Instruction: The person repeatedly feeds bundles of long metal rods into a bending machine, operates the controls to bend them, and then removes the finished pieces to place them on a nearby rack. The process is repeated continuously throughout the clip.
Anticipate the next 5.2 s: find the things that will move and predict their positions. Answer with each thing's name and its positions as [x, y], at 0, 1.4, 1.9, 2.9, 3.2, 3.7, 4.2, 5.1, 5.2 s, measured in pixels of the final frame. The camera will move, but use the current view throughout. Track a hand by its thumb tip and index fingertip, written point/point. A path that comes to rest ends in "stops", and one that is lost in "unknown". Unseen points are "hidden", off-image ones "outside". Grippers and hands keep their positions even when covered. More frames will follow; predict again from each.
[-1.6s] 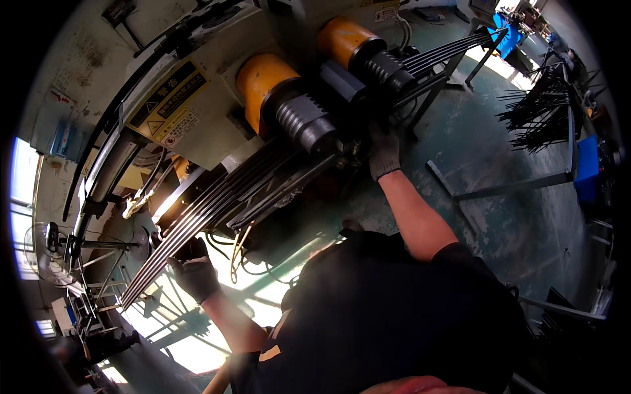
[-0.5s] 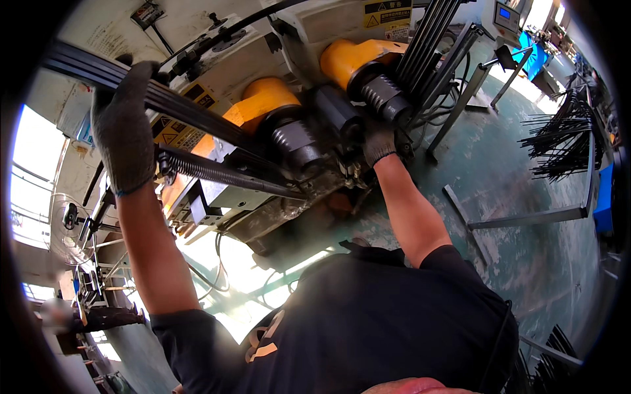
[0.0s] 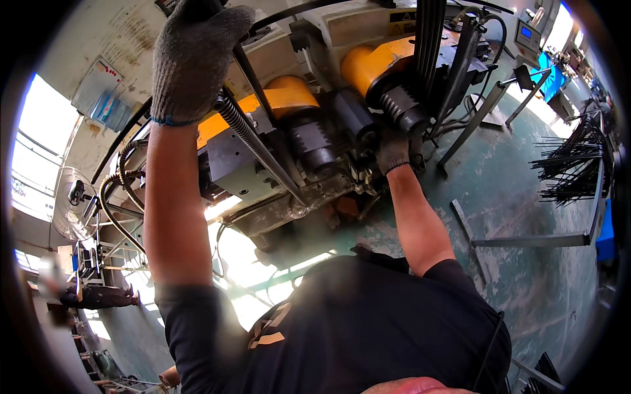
bundle of black metal rods: [281, 138] [282, 153] [271, 156] [290, 153] [306, 175] [320, 361] outside hidden hidden
left hand: [251, 12]/[236, 2] outside [232, 32]/[203, 20] [245, 16]/[238, 24] [200, 102]/[189, 97] outside outside unknown
right hand: [376, 119]/[375, 116] [378, 116]/[378, 110] [368, 136]/[363, 135] [385, 136]/[386, 128] [383, 141]/[380, 134] [313, 203]/[310, 196] [303, 374]/[297, 368] unknown

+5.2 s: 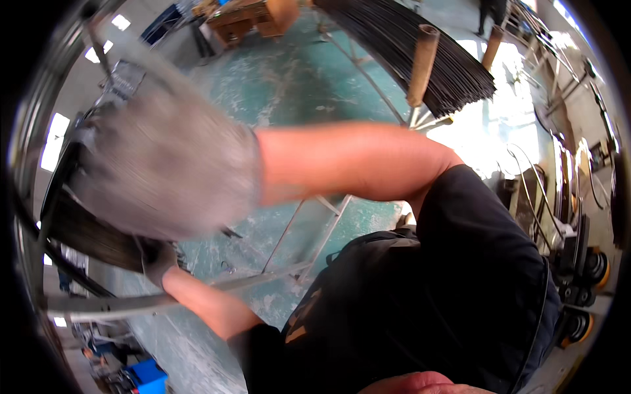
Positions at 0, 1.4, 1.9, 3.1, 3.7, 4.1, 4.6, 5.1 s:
bundle of black metal rods: hidden hidden [466, 63] [487, 107] [533, 140] [571, 194] [581, 235] [577, 265]
left hand: [144, 224]/[144, 214] [454, 35]/[454, 34] [464, 38]/[466, 36] [486, 91]/[489, 91] [533, 81]/[535, 82] [583, 116]/[587, 122] [590, 157]/[590, 164] [591, 211]/[589, 216]
right hand: [144, 139]/[139, 114] [488, 94]/[488, 97] [487, 98]/[490, 102] [527, 190]/[532, 192] [526, 257]/[525, 257] [528, 313]/[530, 310] [547, 339]/[543, 341] [550, 345]/[549, 337]

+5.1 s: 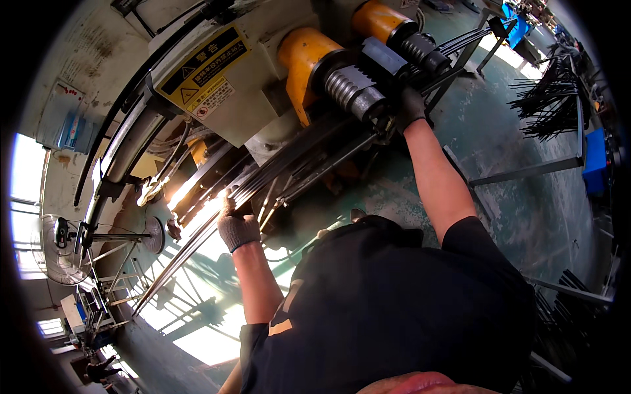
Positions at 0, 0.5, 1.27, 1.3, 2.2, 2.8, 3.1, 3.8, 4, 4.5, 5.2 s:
bundle of black metal rods: [311, 143] [306, 158] [304, 160] [303, 162] [261, 183] [263, 182] [266, 179] [286, 178] [304, 184] stops
left hand: [228, 195]/[229, 187] [195, 225]/[199, 214] [212, 213]/[215, 203] [216, 211]/[219, 201] [158, 282]/[158, 270] [151, 280]/[149, 275] [151, 285]/[151, 278] [159, 309]/[162, 296] [208, 289]/[215, 277] [251, 239]/[258, 236] [229, 237]/[238, 232]
right hand: [403, 74]/[389, 81] [389, 85]/[390, 85] [437, 130]/[426, 124] [433, 130]/[424, 126] [405, 180]/[404, 189] [406, 200]/[405, 207] [407, 200]/[407, 210] [381, 199]/[385, 199] [390, 190]/[390, 189] [391, 179]/[389, 176] [404, 147]/[408, 141]

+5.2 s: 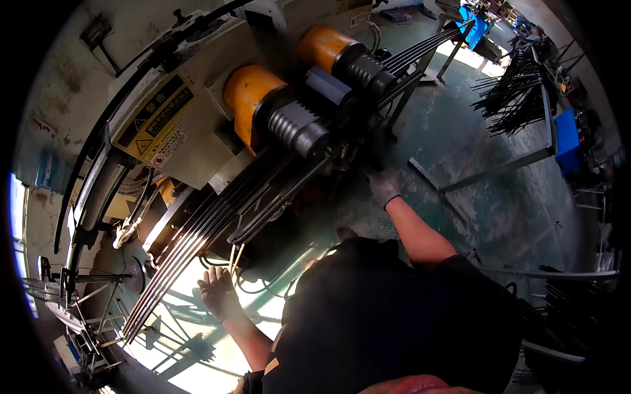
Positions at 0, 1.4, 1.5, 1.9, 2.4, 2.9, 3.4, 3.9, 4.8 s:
bundle of black metal rods: [271, 167] [234, 126] [251, 131] [248, 131] [254, 134] [258, 132] [249, 143] [250, 140] [271, 145]
left hand: [202, 277]/[209, 272] outside outside outside outside outside outside outside outside
right hand: [365, 171]/[369, 164] [333, 104]/[332, 89] [333, 102]/[333, 87] [330, 104]/[332, 90] [343, 87]/[338, 92] [340, 86]/[335, 94] [336, 106]/[330, 108] [337, 117]/[332, 118] [332, 123]/[331, 106]

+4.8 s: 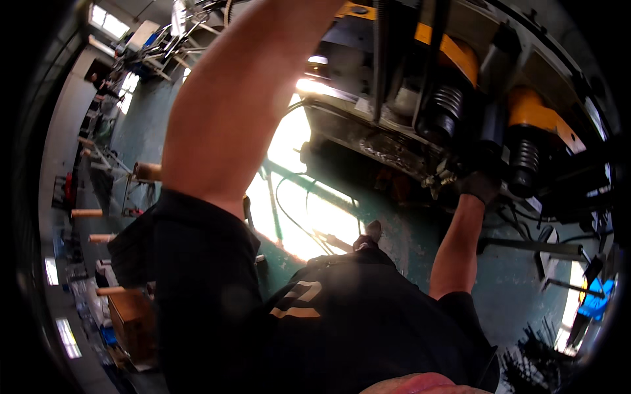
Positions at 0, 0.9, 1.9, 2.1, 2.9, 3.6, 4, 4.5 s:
bundle of black metal rods: [424, 103] [265, 302] outside outside outside outside hidden hidden
left hand: outside [226, 386]/[220, 387] outside outside outside outside outside [211, 315]/[212, 312]
right hand: [471, 162]/[486, 156] [306, 192]/[306, 191] unknown

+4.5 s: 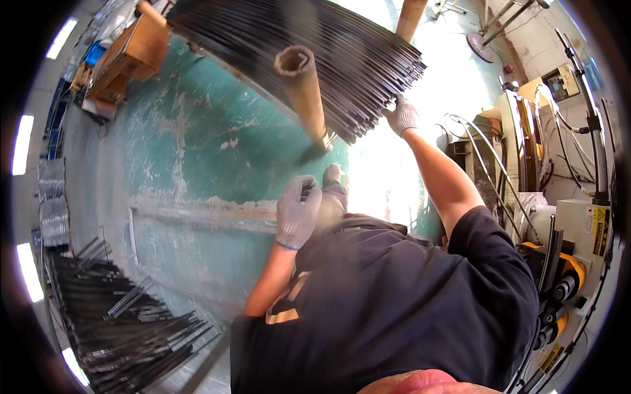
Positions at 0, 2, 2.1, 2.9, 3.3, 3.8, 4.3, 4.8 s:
bundle of black metal rods: hidden [380, 86] [388, 107] [508, 218] [539, 252] [546, 248] [546, 248] [541, 247]
left hand: [316, 190]/[313, 183] [346, 62]/[355, 64] [353, 68]/[361, 70] [526, 159]/[524, 151] [564, 125]/[566, 126] [549, 149]/[549, 154] [561, 183]/[558, 192] [555, 166]/[555, 170]
right hand: [383, 111]/[395, 97] [465, 184]/[475, 186] [480, 220]/[488, 225] [499, 299]/[503, 292] [502, 338]/[500, 336] [532, 325]/[533, 322] [528, 319]/[525, 313] [518, 311]/[519, 315]

